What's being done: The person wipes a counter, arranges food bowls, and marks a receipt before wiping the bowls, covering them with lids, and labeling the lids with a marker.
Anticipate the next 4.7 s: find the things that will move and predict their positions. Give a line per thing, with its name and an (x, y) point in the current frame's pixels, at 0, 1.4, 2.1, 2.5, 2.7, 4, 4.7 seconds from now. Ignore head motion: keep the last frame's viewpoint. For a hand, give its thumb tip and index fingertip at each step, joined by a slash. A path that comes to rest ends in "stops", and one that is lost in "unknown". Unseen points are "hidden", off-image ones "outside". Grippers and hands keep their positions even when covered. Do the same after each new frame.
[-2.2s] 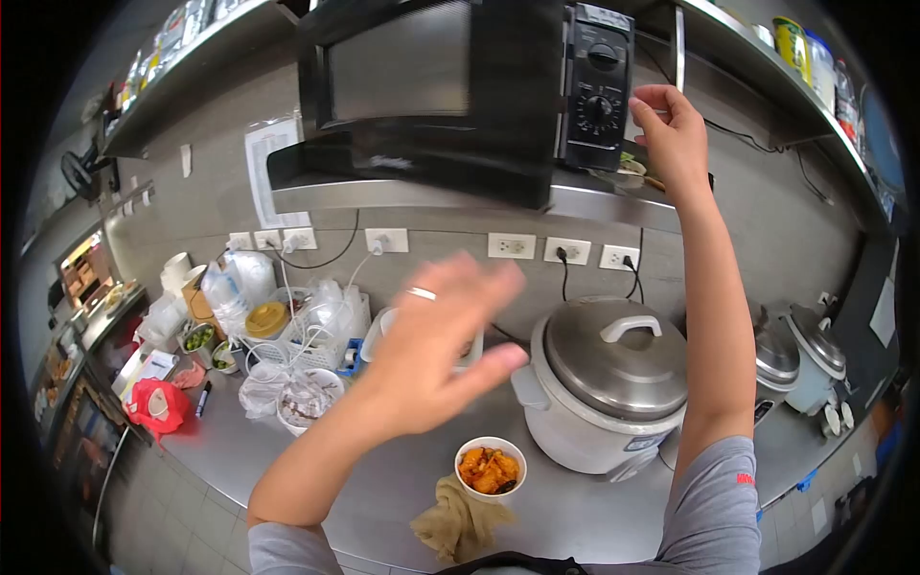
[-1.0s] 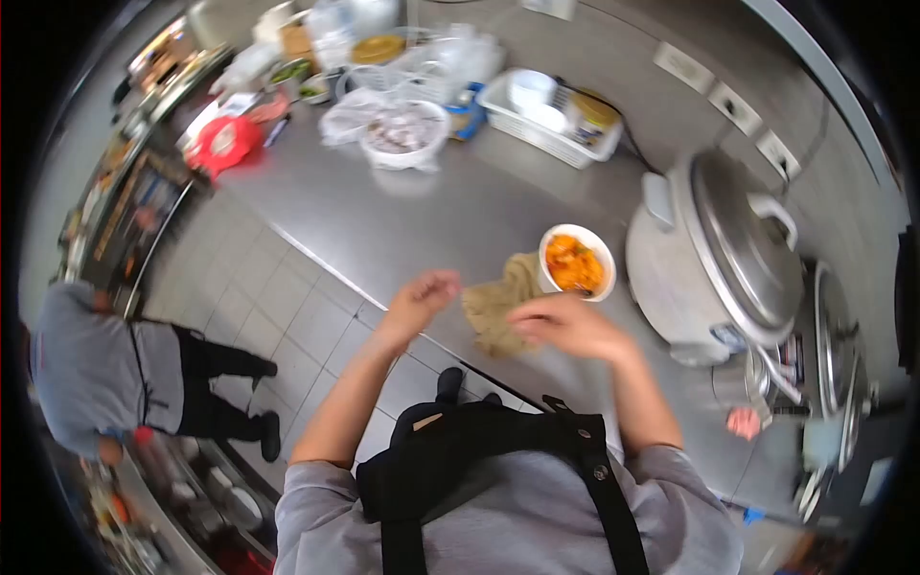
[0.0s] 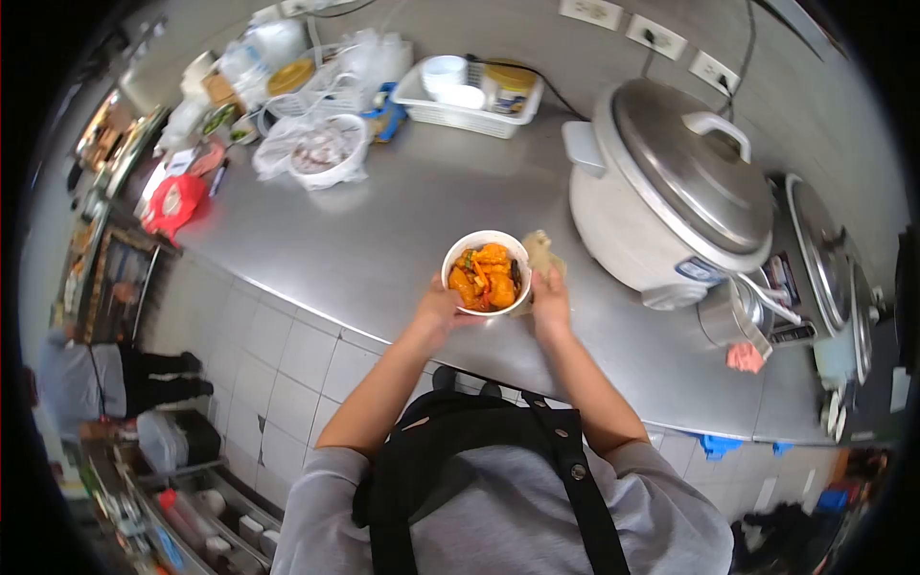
paper bowl of orange food: (486, 273) (206, 258) (223, 187) (223, 187) hidden hidden hidden
tan cleaning cloth: (540, 254) (242, 211) (176, 255) (128, 285) (117, 285) (87, 281) (85, 281)
left hand: (462, 302)/(458, 272) (183, 284)/(189, 264) (166, 252)/(174, 247) (122, 295)/(120, 286) (106, 294)/(104, 290) (78, 278)/(80, 276) (80, 274)/(82, 275)
right hand: (539, 275)/(544, 259) (248, 224)/(237, 213) (169, 252)/(167, 245) (123, 282)/(119, 280) (115, 280)/(112, 278) (93, 237)/(94, 238) (93, 228)/(96, 227)

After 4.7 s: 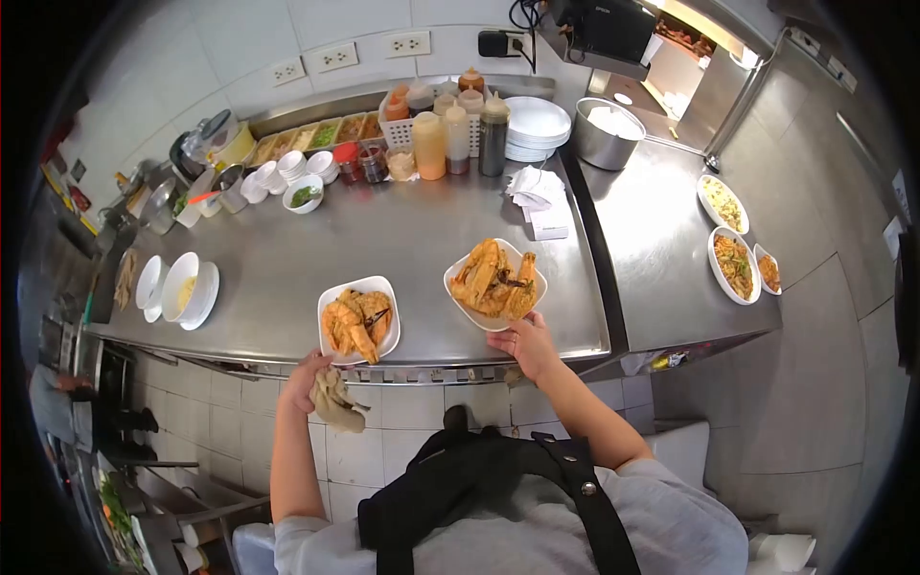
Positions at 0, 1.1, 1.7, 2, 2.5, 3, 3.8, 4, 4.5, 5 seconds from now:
tan cleaning cloth: (336, 400) (637, 317) (662, 238) (676, 274) (623, 249) (603, 259) (603, 259) (603, 259) (603, 259) (648, 276)
square white bowl of fried shrimp: (494, 283) (509, 267) (512, 266) (507, 289) (532, 299) (537, 300) (540, 297) (547, 294) (554, 287) (555, 285)
left hand: (331, 353)/(337, 345) (500, 316)/(485, 313) (518, 301)/(488, 287) (479, 295)/(477, 280) (503, 263)/(507, 265) (506, 264)/(509, 267) (508, 264)/(507, 266) (516, 262)/(513, 264) (516, 263)/(517, 262) (514, 275)/(514, 272)
right hand: (510, 318)/(515, 309) (674, 315)/(669, 297) (698, 222)/(699, 223) (696, 216)/(698, 222) (607, 238)/(604, 231) (582, 258)/(577, 252) (586, 260)/(582, 256) (587, 260)/(583, 256) (588, 257)/(580, 256) (662, 240)/(656, 232)

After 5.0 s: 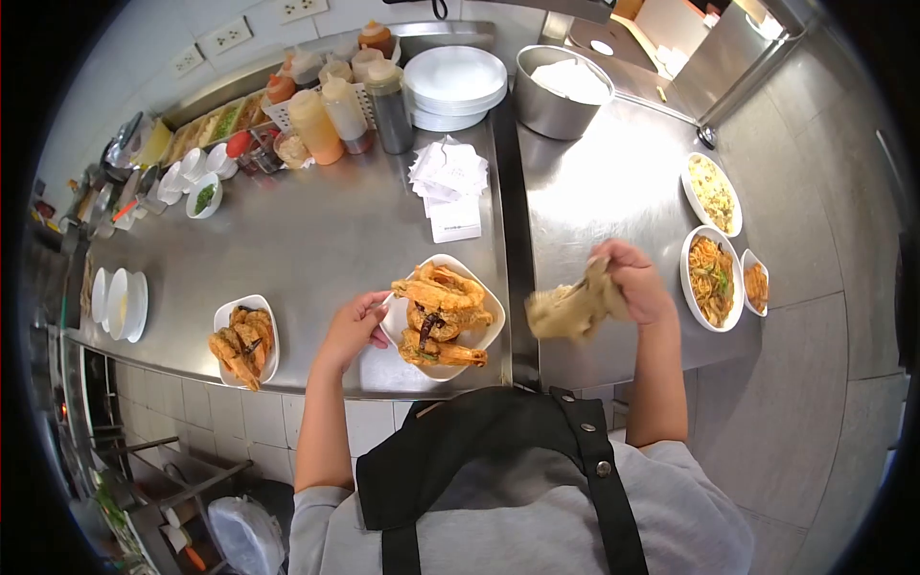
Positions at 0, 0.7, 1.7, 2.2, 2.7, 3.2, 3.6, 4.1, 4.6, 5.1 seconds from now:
tan cleaning cloth: (578, 305) (539, 339) (738, 333) (721, 331) (609, 340) (567, 300) (570, 309) stops
square white bowl of fried shrimp: (441, 316) (441, 317) (619, 248) (666, 201) stops
square white bowl of fried shrimp: (246, 342) (246, 342) (246, 342) (246, 342) (246, 342) (244, 343) (278, 334) (530, 212) (553, 176) (603, 206)
wooden clothespin: (663, 93) (663, 93) (663, 93) (663, 93) (663, 93) (663, 93) (663, 93) (663, 93) (661, 111) (764, 155)
left hand: (386, 307)/(393, 296) (386, 320)/(395, 302) (607, 265)/(593, 247) (664, 223)/(647, 208) (434, 319)/(448, 321) (267, 350)/(265, 343) (296, 365)/(290, 355) (522, 283)/(511, 271) (552, 244)/(522, 229) (571, 271)/(538, 244)
right hand: (596, 274)/(587, 262) (538, 318)/(525, 307) (752, 332)/(756, 323) (739, 330)/(742, 318) (620, 356)/(616, 344) (555, 314)/(559, 279) (718, 215)/(718, 203) (682, 119)/(677, 116) (662, 112)/(663, 104) (769, 159)/(769, 137)

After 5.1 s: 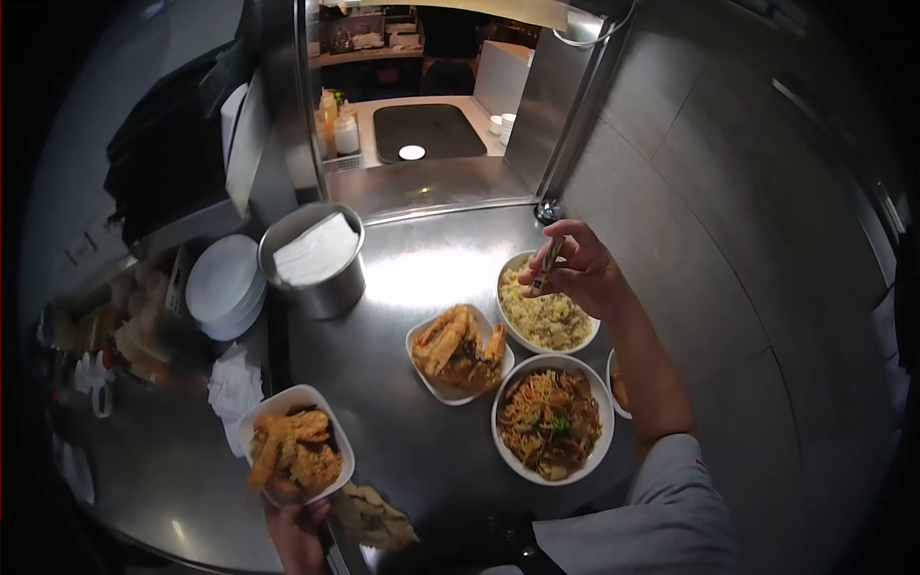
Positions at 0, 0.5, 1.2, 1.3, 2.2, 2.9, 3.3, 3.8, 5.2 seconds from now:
tan cleaning cloth: (374, 516) (374, 516) (374, 516) (374, 516) hidden hidden hidden hidden (405, 537)
square white bowl of fried shrimp: (459, 352) (459, 352) (459, 352) (459, 352) (459, 352) (462, 337) (411, 272) stops
square white bowl of fried shrimp: (296, 447) (317, 492) (375, 268) (404, 237) (394, 182) stops
white bowl of fried rice: (546, 309) (546, 309) (546, 309) (546, 309) (546, 309) (546, 300) (506, 257) stops
large white bowl of noodles: (552, 418) (552, 418) (552, 418) (552, 418) (552, 418) (552, 418) (552, 418) (552, 418) (447, 368)
wooden clothespin: (546, 266) (376, 443) (443, 234) (460, 206) (416, 159) stops
left hand: (296, 504)/(276, 475) (312, 531)/(297, 497) (359, 305)/(352, 288) (391, 271)/(390, 259) (407, 239)/(384, 228) (436, 382)/(415, 347) (389, 307)/(375, 284) (493, 448)/(489, 423) (387, 511)/(373, 487)
right hand: (553, 272)/(547, 232) (408, 434)/(394, 440) (664, 420)/(673, 407) (658, 436)/(667, 425) (625, 446)/(635, 438) (594, 319)/(588, 320) (545, 287)/(539, 291) (671, 407)/(670, 402) (849, 415)/(844, 421)

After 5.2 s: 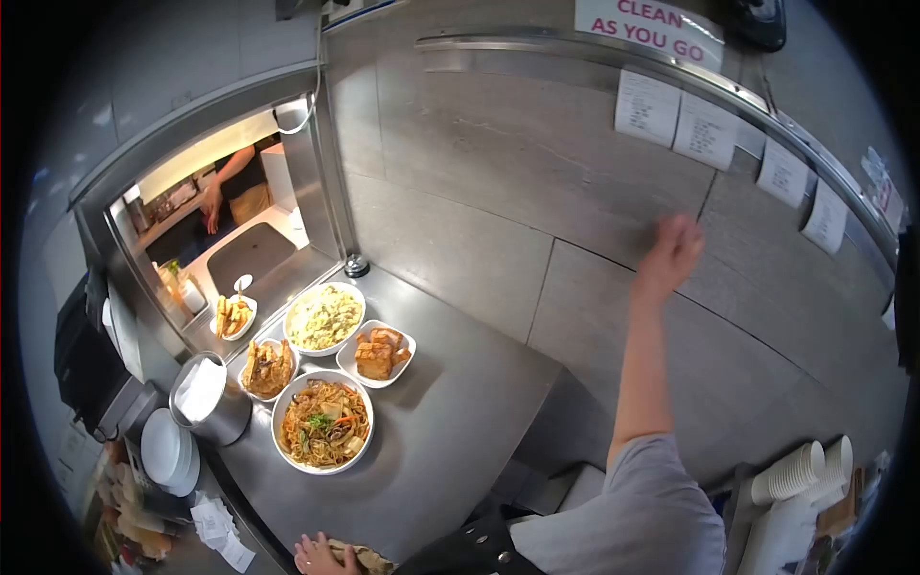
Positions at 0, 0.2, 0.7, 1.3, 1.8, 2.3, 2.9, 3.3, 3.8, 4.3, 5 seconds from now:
tan cleaning cloth: (359, 558) (359, 559) (336, 558) stops
white paper receipt: (706, 132) (703, 128) (419, 477) (411, 483) (411, 484) (414, 482) (411, 485) (413, 483) (434, 435) (638, 117) (466, 69)
white paper receipt: (647, 108) (647, 108) (647, 108) (647, 108) (647, 108) (647, 108) (647, 108) (647, 108) (647, 108) (647, 108) (438, 71)
left hand: (337, 545)/(310, 527) (367, 551)/(341, 531) (413, 516)/(385, 485) (426, 508)/(394, 477) (427, 507)/(395, 476) unknown
right hand: (663, 218)/(667, 227) (707, 153)/(718, 159) (438, 482)/(435, 477) (434, 482)/(429, 480) (433, 487)/(431, 487) (446, 482)/(445, 481) (431, 487)/(427, 485) (441, 468)/(440, 469) (463, 431)/(462, 431) (637, 136)/(629, 113) (469, 87)/(460, 67)

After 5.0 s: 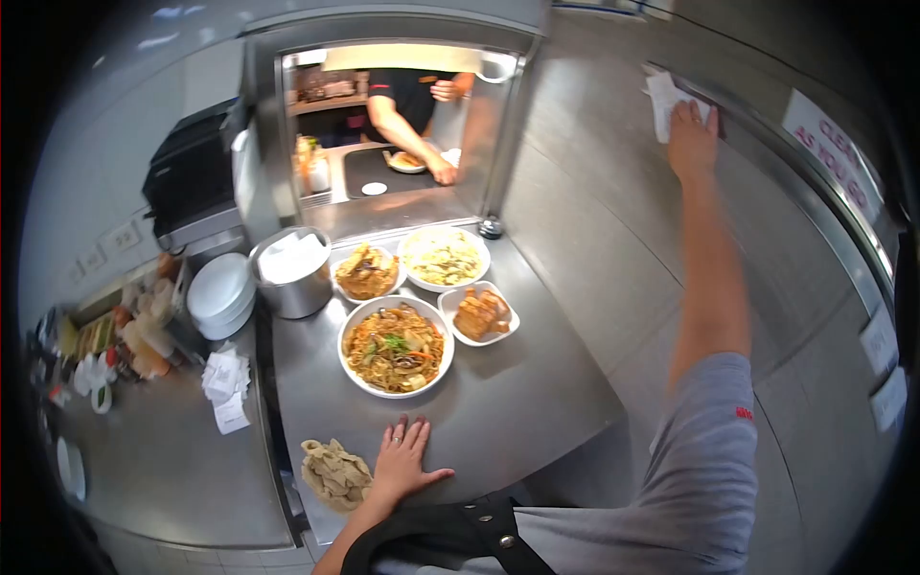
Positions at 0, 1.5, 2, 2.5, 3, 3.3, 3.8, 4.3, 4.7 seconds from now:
tan cleaning cloth: (335, 473) (335, 480) (344, 484) (232, 499) (180, 531) stops
white paper receipt: (686, 112) (765, 179) hidden hidden hidden hidden hidden hidden hidden
white paper receipt: (661, 101) (684, 119) hidden hidden hidden hidden hidden hidden hidden
left hand: (451, 473)/(423, 422) (381, 459)/(353, 431) (335, 480)/(325, 483) outside/(216, 572) (230, 541)/(222, 528) (224, 556)/(216, 540) (212, 541)/(227, 527) (215, 551)/(224, 546) (238, 551)/(236, 538)
right hand: (681, 129)/(680, 106) (597, 303)/(608, 280) (347, 493)/(332, 476) (235, 506)/(218, 484) (186, 536)/(170, 525) stops

